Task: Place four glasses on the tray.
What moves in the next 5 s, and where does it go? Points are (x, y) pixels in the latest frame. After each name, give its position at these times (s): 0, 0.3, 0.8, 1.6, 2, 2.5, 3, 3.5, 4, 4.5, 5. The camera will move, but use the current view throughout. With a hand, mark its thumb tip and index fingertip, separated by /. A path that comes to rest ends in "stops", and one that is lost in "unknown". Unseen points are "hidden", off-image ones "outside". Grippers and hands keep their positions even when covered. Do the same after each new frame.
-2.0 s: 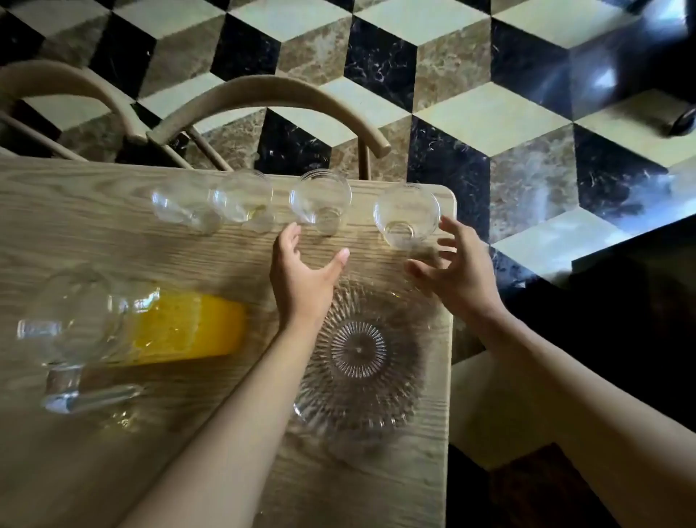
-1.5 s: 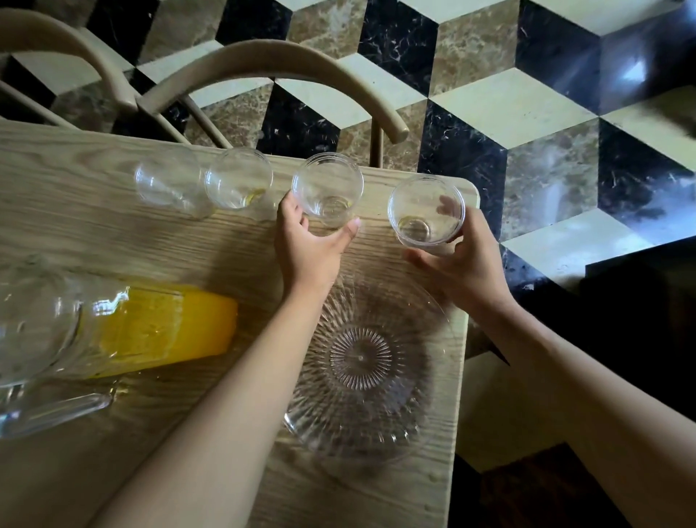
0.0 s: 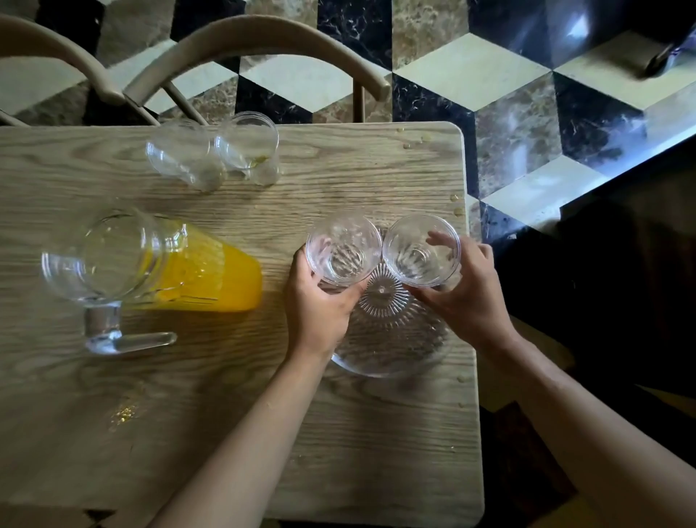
clear plastic cup: (250, 147) (250, 147) (250, 147) (250, 147) (250, 147) (250, 147) (250, 147) (250, 147) (258, 151) (224, 131) (230, 67)
clear plastic cup: (185, 155) (185, 155) (185, 155) (185, 155) (185, 155) (185, 155) (185, 155) (185, 155) (194, 157) (181, 145) (76, 43)
left hand: (370, 277)/(325, 240) (368, 286)/(327, 244) (366, 289)/(328, 246) (363, 330)/(287, 272) (359, 383)/(247, 297) (151, 410)/outside outside (174, 205)/(140, 167) (214, 197)/(186, 153) (203, 183)/(179, 146) (130, 109)/(81, 47)
right hand: (406, 289)/(430, 237) (402, 291)/(426, 238) (405, 294)/(427, 241) (416, 326)/(482, 232) (388, 364)/(450, 221) (268, 332)/(319, 136) (263, 185)/(285, 83) (304, 195)/(315, 139) (295, 196)/(289, 139) (251, 179)/(258, 129) (263, 145)/(268, 71)

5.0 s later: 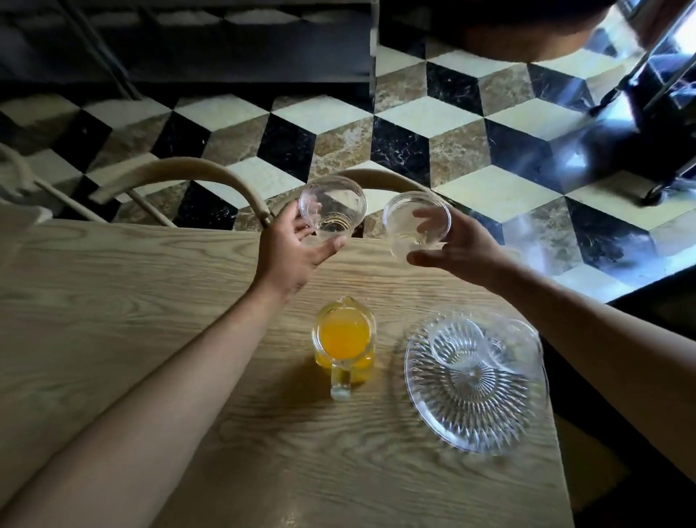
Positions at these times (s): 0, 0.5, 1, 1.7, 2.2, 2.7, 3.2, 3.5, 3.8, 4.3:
clear plastic cup: (414, 225) (556, 307) (572, 407) (525, 411) (519, 406) stops
clear plastic cup: (332, 209) (428, 274) (474, 408) (457, 402) (454, 397) (457, 396) (458, 396) (463, 400) stops
left hand: (347, 241)/(315, 204) (442, 314)/(393, 260) (475, 420)/(444, 381) (466, 429)/(427, 378) (458, 426)/(425, 378) (457, 428)/(425, 377) (460, 430)/(421, 380) (462, 434)/(416, 383) (474, 456)/(417, 404) (471, 488)/(415, 436)
right hand: (411, 263)/(415, 219) (522, 339)/(526, 280) (538, 428)/(540, 365) (503, 434)/(519, 389) (499, 434)/(514, 389) (505, 432)/(519, 386) (506, 432)/(521, 388) (515, 443)/(534, 393) (530, 455)/(550, 401) (535, 472)/(548, 422)

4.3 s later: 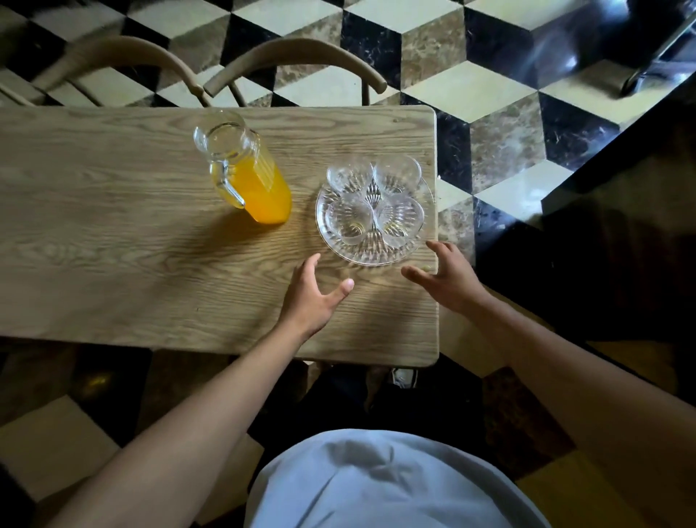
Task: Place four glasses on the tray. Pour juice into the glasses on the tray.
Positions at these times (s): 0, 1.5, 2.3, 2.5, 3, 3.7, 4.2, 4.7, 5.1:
glass pitcher of orange juice: (247, 170) (231, 159) (222, 157) (211, 161) (221, 204) (390, 275) (448, 231) (457, 233) (460, 228)
left hand: (351, 282)/(317, 257) (258, 212)/(253, 166) (257, 213)/(249, 174) (246, 213)/(239, 180) (279, 251)/(248, 224) (420, 307)/(372, 271) (471, 273)/(435, 254) (490, 272)/(455, 266) (494, 264)/(467, 270)
right hand: (402, 269)/(428, 242) (236, 191)/(235, 196) (236, 182)/(228, 198) (237, 188)/(227, 204) (259, 207)/(255, 228) (431, 251)/(428, 279) (487, 212)/(485, 234) (477, 208)/(482, 232) (467, 197)/(481, 221)

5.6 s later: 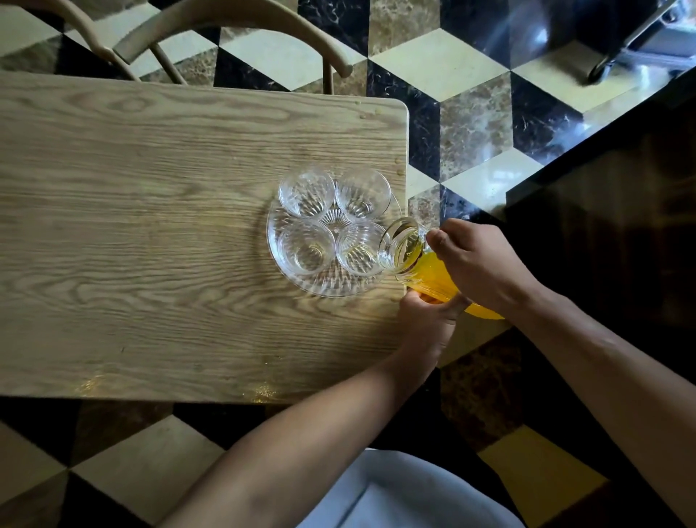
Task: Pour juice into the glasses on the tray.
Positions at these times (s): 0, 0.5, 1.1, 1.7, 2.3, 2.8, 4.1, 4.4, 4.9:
glass pitcher of orange juice: (435, 270) (440, 269) (439, 270) (440, 268) (441, 269) (445, 272) (437, 260) (437, 245) (447, 214)
left hand: (474, 298)/(446, 301) (479, 294)/(455, 303) (481, 288)/(459, 299) (483, 284)/(468, 293) (488, 283)/(469, 297) (485, 283)/(461, 319) (468, 277)/(436, 294) (467, 254)/(432, 279) (478, 219)/(445, 246)
right hand: (429, 227)/(447, 256) (424, 220)/(448, 248) (418, 219)/(443, 246) (410, 214)/(437, 241) (409, 214)/(433, 242) (412, 215)/(434, 242) (408, 201)/(425, 232) (413, 180)/(427, 211) (415, 152)/(432, 181)

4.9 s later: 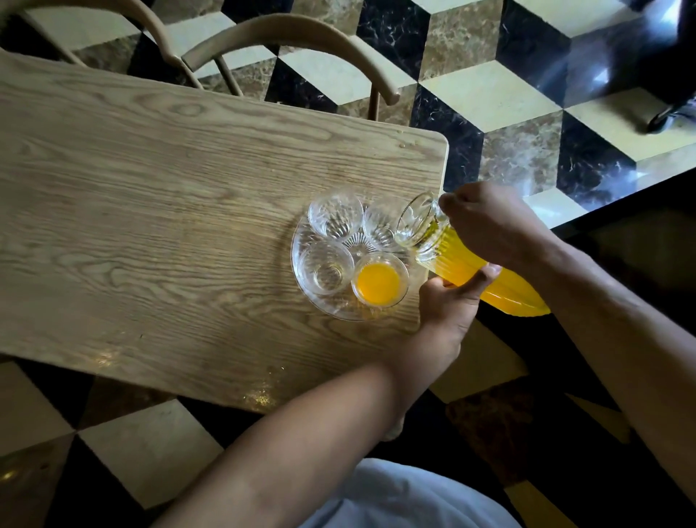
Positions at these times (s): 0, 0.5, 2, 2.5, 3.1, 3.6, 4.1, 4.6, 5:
glass pitcher of orange juice: (470, 259) (470, 249) (470, 246) (471, 248) (468, 248) (466, 244) (455, 234) (431, 229) (420, 226)
left hand: (502, 269)/(464, 289) (510, 250)/(465, 279) (504, 241)/(481, 288) (505, 242)/(476, 279) (504, 251)/(482, 278) (498, 244)/(466, 281) (484, 241)/(446, 274) (459, 226)/(430, 265) (447, 219)/(420, 264)
right hand: (446, 194)/(459, 225) (444, 189)/(457, 211) (435, 186)/(452, 205) (435, 184)/(450, 202) (429, 187)/(446, 206) (435, 184)/(452, 202) (421, 163)/(439, 193) (382, 156)/(402, 184) (367, 160)/(387, 181)

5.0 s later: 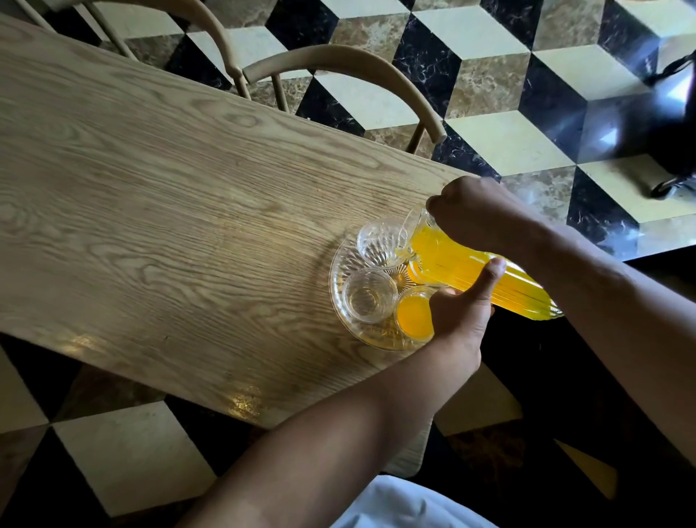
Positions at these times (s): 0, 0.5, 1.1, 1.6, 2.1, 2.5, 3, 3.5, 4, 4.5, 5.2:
glass pitcher of orange juice: (478, 268) (477, 265) (477, 266) (478, 266) (477, 266) (479, 266) (468, 303) (454, 331) (452, 333) (453, 331) (450, 326)
left hand: (508, 265)/(469, 303) (508, 261)/(476, 291) (508, 259)/(482, 288) (514, 251)/(494, 286) (509, 258)/(479, 289) (511, 265)/(470, 297) (505, 301)/(462, 329) (492, 333)/(458, 350) (490, 334)/(469, 357) (491, 330)/(472, 353) (489, 326)/(477, 351)
right hand: (436, 198)/(451, 220) (433, 198)/(447, 219) (434, 197)/(449, 218) (435, 197)/(448, 216) (436, 195)/(452, 217) (443, 194)/(459, 221) (432, 225)/(448, 252) (415, 256)/(435, 283) (412, 265)/(433, 291) (415, 266)/(431, 289) (414, 266)/(428, 284)

